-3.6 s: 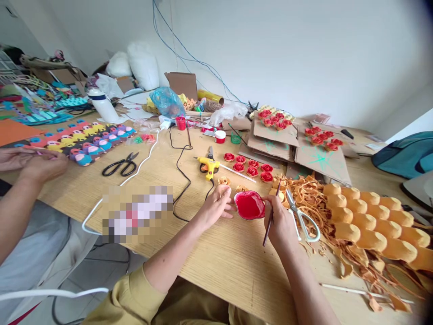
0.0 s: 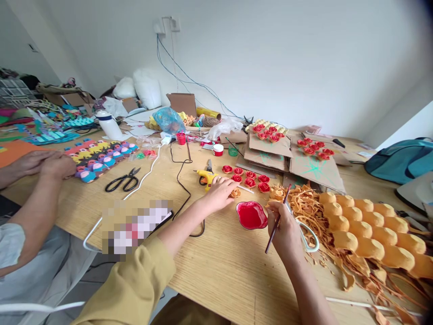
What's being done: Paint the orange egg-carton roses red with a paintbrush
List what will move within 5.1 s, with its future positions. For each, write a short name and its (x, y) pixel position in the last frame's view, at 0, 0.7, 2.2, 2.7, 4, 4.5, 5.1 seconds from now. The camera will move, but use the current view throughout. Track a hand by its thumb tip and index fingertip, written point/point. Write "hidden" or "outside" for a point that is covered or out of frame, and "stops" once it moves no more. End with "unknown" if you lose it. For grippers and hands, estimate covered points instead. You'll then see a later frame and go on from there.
thin dark paintbrush: (277, 220) (272, 221) (285, 217) (294, 226) (299, 244) (302, 243) (336, 205)
orange egg-carton rose: (223, 194) (223, 194) hidden (226, 192) (225, 189) (226, 188) (234, 191)
small scalloped dish of red paint: (252, 215) (251, 216) (258, 209) stops
left hand: (232, 200)/(241, 188) (239, 202)/(235, 199) (241, 198)/(244, 189) (232, 191)/(234, 182) (228, 195)/(229, 183) (229, 192)/(230, 180) (241, 197)/(238, 181)
right hand: (270, 212)/(268, 208) (267, 215)/(263, 213) (278, 209)/(274, 205) (286, 211)/(282, 200) (279, 215)/(273, 208) (279, 217)/(273, 211) (285, 206)/(280, 204)

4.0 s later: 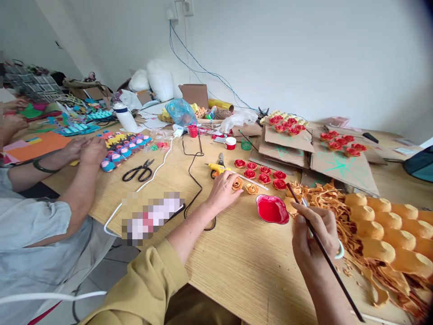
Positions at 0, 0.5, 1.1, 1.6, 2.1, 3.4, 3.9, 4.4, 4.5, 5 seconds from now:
thin dark paintbrush: (323, 250) (328, 249) (377, 210) (308, 205) (299, 208) (296, 222) (322, 227) (417, 203) (376, 197) (396, 188)
orange egg-carton rose: (237, 183) (238, 183) (248, 187) (246, 198) (254, 204) (258, 200) (260, 206) (271, 231) (272, 235) (271, 231)
left hand: (240, 190)/(241, 178) (241, 187)/(243, 174) (255, 193)/(252, 176) (258, 205)/(252, 201) (263, 208)/(260, 206) (269, 215)/(264, 195) (272, 225)/(266, 202) (281, 258)/(277, 229) (281, 262)/(278, 233) (278, 258)/(277, 232)
right hand: (300, 215)/(292, 207) (299, 217)/(293, 211) (308, 206)/(301, 203) (299, 206)/(293, 214) (292, 208)/(293, 225) (275, 217)/(264, 213) (287, 219)/(283, 230) (346, 203)/(363, 220) (338, 196)/(349, 209) (346, 194)/(348, 199)

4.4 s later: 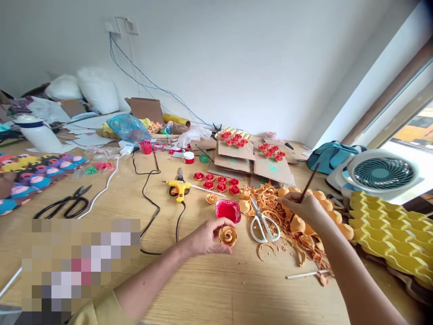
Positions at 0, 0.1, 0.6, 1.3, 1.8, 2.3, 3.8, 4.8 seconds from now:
thin dark paintbrush: (306, 190) (291, 189) (297, 181) (281, 194) (274, 203) (268, 206) (259, 207) (263, 207)
orange egg-carton rose: (227, 235) (229, 238) (228, 236) (227, 245) (229, 249) (230, 249) (228, 244) (225, 248)
left hand: (235, 256)/(233, 232) (236, 261)/(235, 236) (235, 258)/(234, 234) (232, 266)/(233, 242) (237, 270)/(235, 244) (237, 269)/(235, 243) (233, 260)/(231, 242) (226, 266)/(228, 239)
right hand: (274, 197)/(286, 208) (272, 193)/(279, 201) (274, 191)/(277, 194) (261, 201)/(258, 201) (251, 211)/(247, 215) (248, 212)/(244, 216) (255, 204)/(251, 211) (257, 207)/(253, 211)

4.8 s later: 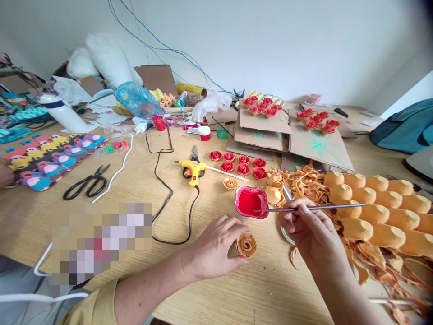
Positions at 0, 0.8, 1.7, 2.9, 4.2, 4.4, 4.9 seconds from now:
thin dark paintbrush: (311, 208) (298, 219) (300, 220) (304, 221) (303, 223) (302, 222) (309, 220)
left hand: (247, 266)/(250, 236) (233, 226)/(233, 222) (232, 231)/(230, 229) (231, 225)/(228, 228) (232, 227)/(232, 227) (232, 227)/(230, 228) (225, 221)/(225, 223)
right hand: (300, 206)/(292, 210) (280, 219)/(274, 222) (284, 221)/(277, 224) (285, 221)/(278, 224) (283, 222)/(276, 226) (283, 225)/(275, 226) (292, 220)/(284, 223)

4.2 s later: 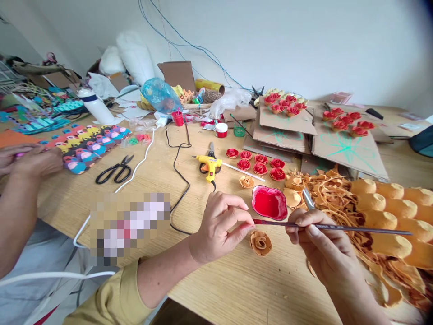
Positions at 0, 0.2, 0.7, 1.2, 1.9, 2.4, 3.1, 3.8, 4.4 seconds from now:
thin dark paintbrush: (331, 227) (331, 227) (340, 226) (362, 216) (359, 219) (351, 221) (352, 222) (352, 223) (372, 226)
left hand: (253, 224)/(251, 224) (252, 223)/(250, 225) (246, 217)/(244, 219) (240, 195)/(236, 201) (241, 194)/(244, 197) (247, 203)/(235, 206) (247, 198)/(239, 201) (253, 208)/(245, 213) (259, 226)/(248, 225)
right hand: (308, 225)/(299, 228) (307, 227)/(298, 228) (319, 224)/(309, 226) (349, 204)/(341, 204) (333, 209)/(322, 207) (326, 214)/(315, 213) (322, 215)/(312, 212) (322, 215)/(312, 213) (309, 216)/(298, 216)

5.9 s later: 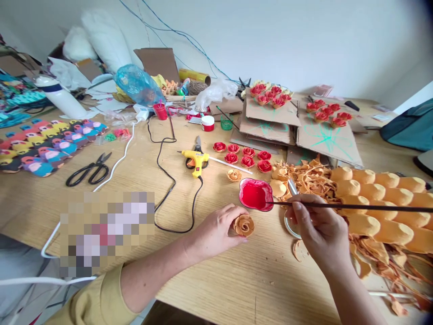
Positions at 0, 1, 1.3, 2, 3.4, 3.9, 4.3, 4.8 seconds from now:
thin dark paintbrush: (347, 207) (333, 208) (344, 217) (337, 231) (339, 234) (341, 236) (341, 238) (341, 240)
orange egg-carton rose: (244, 226) (248, 225) (245, 218) stops
left hand: (245, 243)/(248, 221) (252, 247)/(256, 218) (247, 234)/(251, 208) (245, 228)/(254, 209) stops
right hand: (292, 204)/(287, 207) (314, 209)/(305, 204) (318, 217)/(310, 213) (298, 226)/(289, 226) (293, 228)/(281, 227) (294, 227)/(283, 228) (296, 231)/(282, 232) (291, 230)/(280, 229)

